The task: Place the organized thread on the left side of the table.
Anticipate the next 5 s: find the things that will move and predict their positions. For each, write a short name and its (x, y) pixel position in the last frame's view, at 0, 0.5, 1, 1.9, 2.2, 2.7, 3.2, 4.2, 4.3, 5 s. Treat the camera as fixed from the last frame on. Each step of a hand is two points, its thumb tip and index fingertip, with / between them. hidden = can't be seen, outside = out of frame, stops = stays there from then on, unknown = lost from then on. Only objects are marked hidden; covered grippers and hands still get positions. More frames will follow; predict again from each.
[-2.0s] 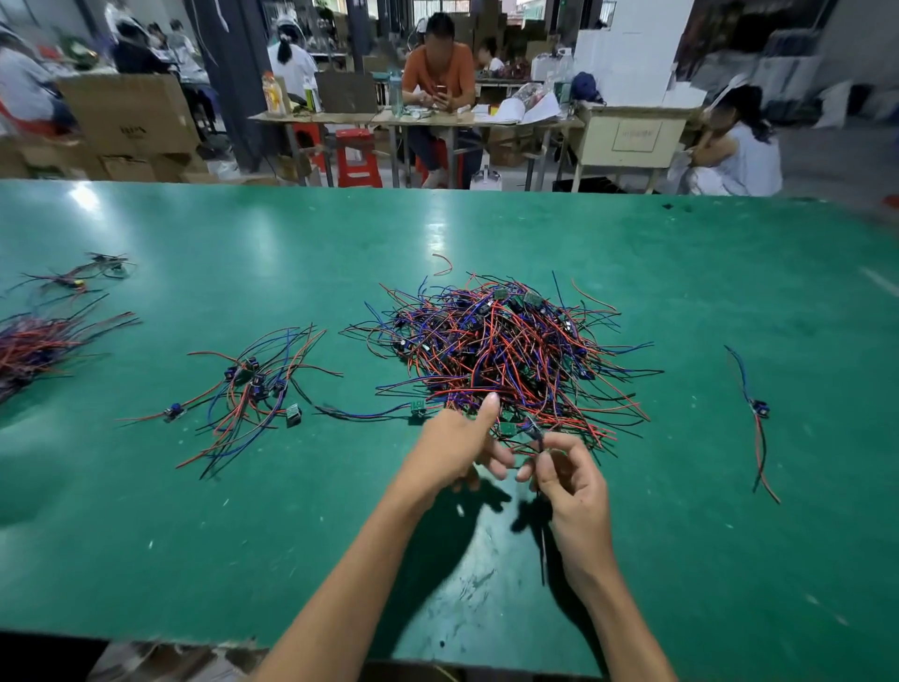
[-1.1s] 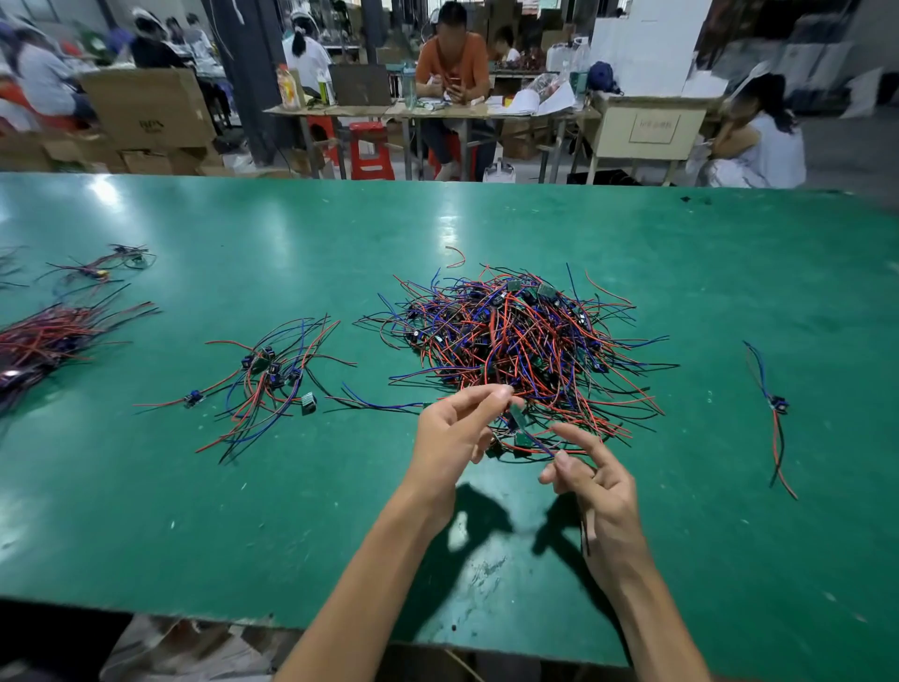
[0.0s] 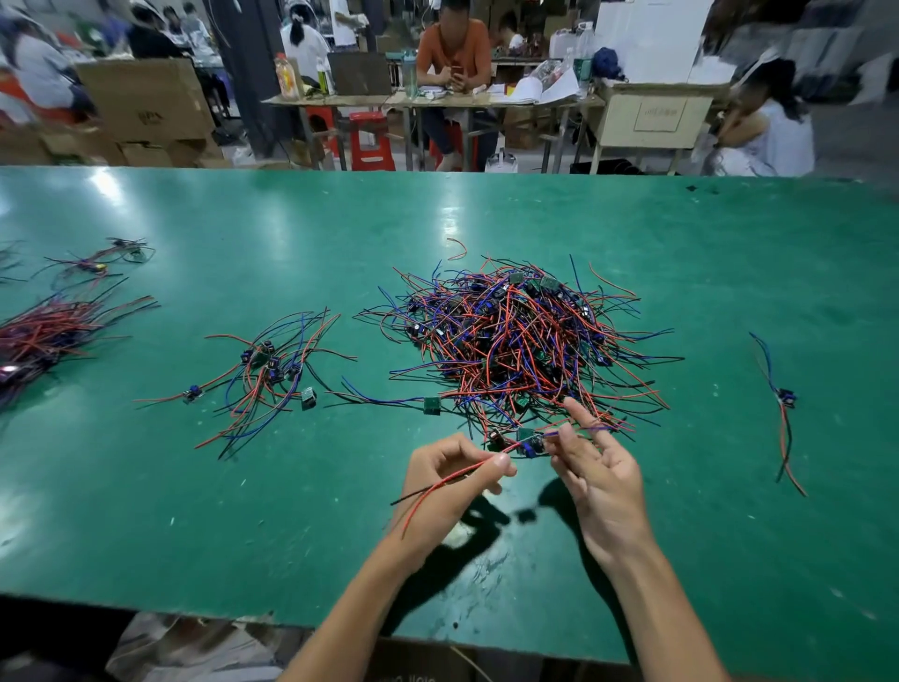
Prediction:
small circuit board with red, black and blue wires: (531, 444) (526, 433) (518, 468) (519, 489) (519, 488) (479, 460) (499, 417) (535, 438) (537, 439) (530, 446)
left hand: (506, 459)/(492, 472) (521, 432)/(534, 436) (516, 447)/(533, 471) (522, 460)/(538, 491) (526, 465)/(542, 490) (484, 426)/(507, 433) (485, 413)/(490, 420) (542, 448)/(550, 428) (538, 430)/(547, 433) (528, 437)/(530, 446)
right hand: (561, 432)/(563, 402) (533, 413)/(544, 380) (522, 434)/(507, 443) (542, 405)/(530, 401) (545, 401)/(553, 407) (548, 400)/(537, 395) (518, 412)/(510, 427) (544, 414)/(540, 423) (541, 412)/(538, 419) (536, 411)/(516, 403)

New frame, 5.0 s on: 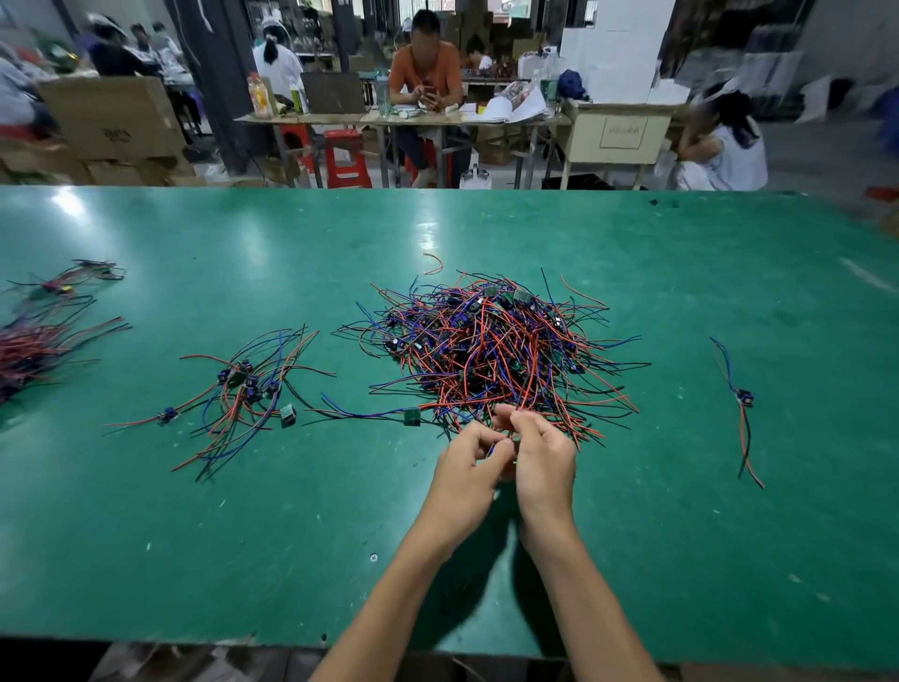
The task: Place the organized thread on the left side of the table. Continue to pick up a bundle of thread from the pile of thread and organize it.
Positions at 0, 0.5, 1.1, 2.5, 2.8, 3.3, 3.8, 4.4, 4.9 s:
small circuit board with red, black and blue wires: (506, 453) (494, 470) (486, 470) (715, 387) (704, 395) (685, 391) stops
small circuit board with red, black and blue wires: hidden hidden hidden hidden hidden (580, 367) (560, 390) (452, 412) (474, 426)
left hand: (506, 445)/(507, 454) (507, 457)/(497, 470) (502, 457)/(503, 468) (420, 442)/(426, 435) (411, 445)/(419, 437) (410, 446)/(420, 436) (444, 426)/(465, 426) (448, 405)/(475, 407) (470, 420)/(495, 439)
right hand: (513, 420)/(493, 412) (541, 372)/(525, 367) (571, 391)/(566, 383) (710, 358)/(711, 367) (699, 405)/(742, 399) (590, 368)/(597, 361) (573, 365)/(567, 363) (531, 451)/(530, 443) (491, 400)/(472, 400)

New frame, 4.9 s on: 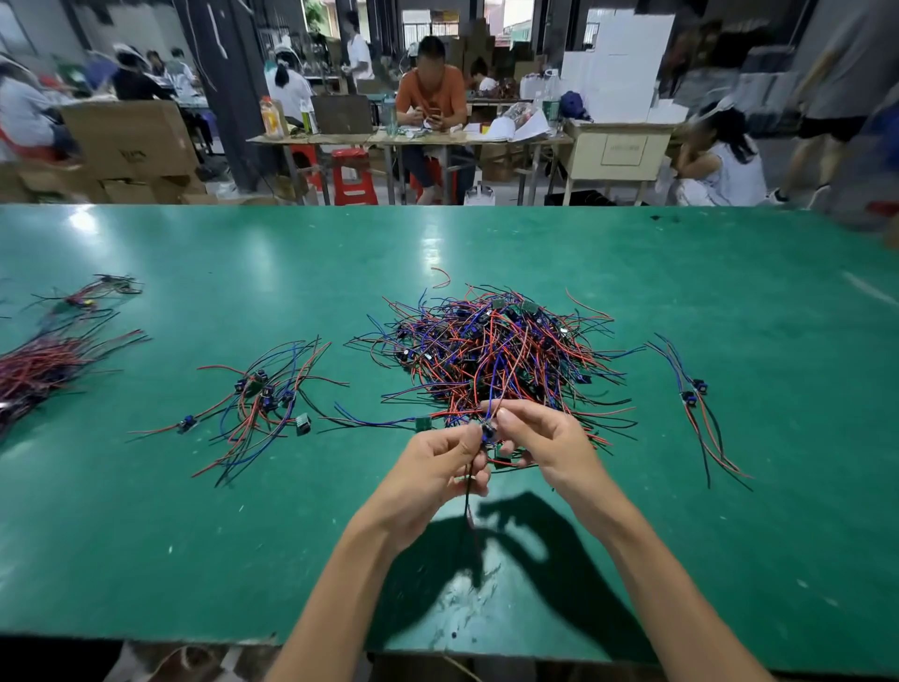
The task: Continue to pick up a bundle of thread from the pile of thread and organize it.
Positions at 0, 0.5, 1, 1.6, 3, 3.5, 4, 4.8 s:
small circuit board with red, black and blue wires: (486, 432) (506, 424) (500, 451) (500, 463) (454, 405) (456, 394) (460, 413) (485, 481)
left hand: (482, 425)/(507, 444) (480, 444)/(495, 439) (491, 436)/(510, 453) (506, 440)/(519, 459) (451, 401)/(463, 393) (441, 391)/(450, 381) (447, 410)/(454, 401) (490, 456)/(507, 452)
right hand: (502, 407)/(483, 407) (520, 397)/(512, 399) (503, 420)/(501, 422) (508, 428)/(488, 430) (495, 425)/(487, 422) (472, 446)/(469, 434) (491, 424)/(483, 408) (498, 428)/(482, 430)

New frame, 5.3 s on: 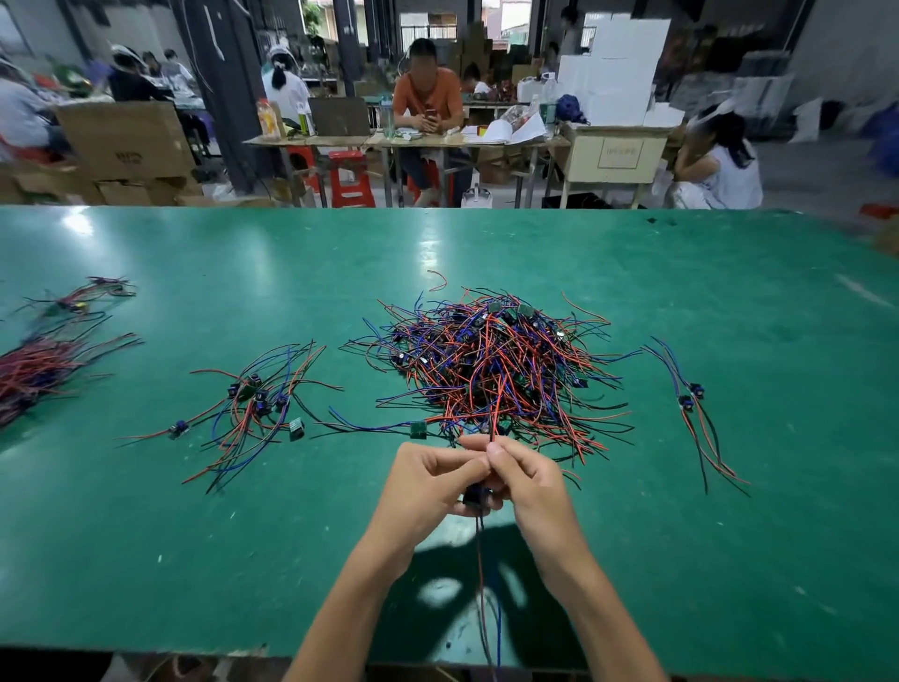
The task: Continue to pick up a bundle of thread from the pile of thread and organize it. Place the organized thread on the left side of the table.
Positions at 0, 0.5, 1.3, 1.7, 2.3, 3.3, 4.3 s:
small circuit board with red, black and blue wires: (476, 495) (480, 496) (494, 462) (497, 442) (502, 451) (702, 399) (699, 403)
left hand: (490, 462)/(505, 478) (497, 468)/(506, 482) (474, 488)/(484, 453) (471, 478)/(474, 444) (456, 451)/(461, 419) (435, 467)/(449, 458) (397, 458)/(406, 444)
right hand: (491, 447)/(463, 446) (524, 396)/(497, 385) (552, 400)/(544, 390) (570, 399)/(561, 385) (578, 413)/(566, 394) (721, 394)/(739, 382) (602, 370)/(614, 371)

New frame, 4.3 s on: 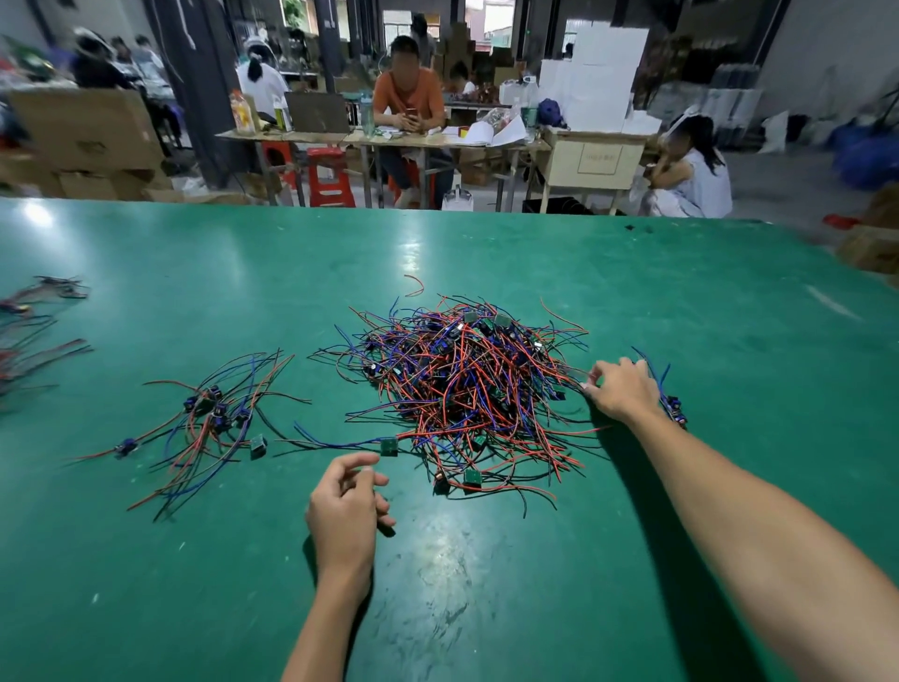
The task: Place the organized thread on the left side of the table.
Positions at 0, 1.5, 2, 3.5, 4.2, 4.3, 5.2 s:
small green circuit board with red, black and blue wires: (389, 447) (384, 450) (432, 415) (461, 544) (456, 550) (454, 551) (424, 455)
left hand: (365, 478)/(375, 464) (335, 450)/(331, 449) (367, 410)/(366, 419) (488, 498)/(497, 493) (476, 492)/(476, 510) (476, 495)/(475, 514) (413, 426)/(428, 431)
right hand: (580, 382)/(592, 383) (477, 486)/(483, 468) (447, 459)/(442, 481) (494, 476)/(482, 474) (488, 460)/(466, 465) (495, 447)/(472, 447) (441, 503)/(449, 473)

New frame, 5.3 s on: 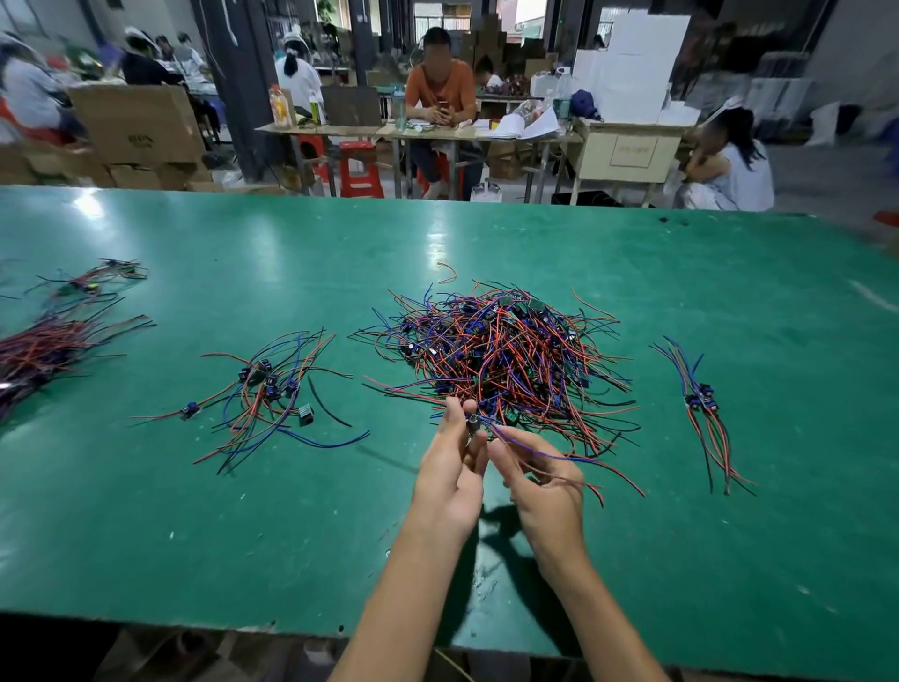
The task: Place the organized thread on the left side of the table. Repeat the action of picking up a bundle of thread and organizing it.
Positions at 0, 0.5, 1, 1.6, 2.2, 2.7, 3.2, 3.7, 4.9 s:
small green circuit board with red, black and blue wires: (475, 423) (525, 416) (509, 457) (500, 477) (499, 503) (496, 501) (499, 442) (527, 456) (708, 395)
left hand: (459, 400)/(471, 402) (456, 454)/(442, 425) (508, 441)/(523, 449) (507, 457)/(516, 480) (509, 483)/(526, 501) (504, 470)/(521, 478) (477, 460)/(481, 454) (497, 446)/(498, 459) (429, 427)/(451, 444)
right hand: (491, 445)/(492, 432) (533, 391)/(525, 410) (511, 418)/(503, 424) (513, 433)/(494, 434) (545, 429)/(525, 433) (517, 437)/(500, 449) (547, 416)/(533, 405) (576, 421)/(567, 425) (568, 416)/(575, 415)

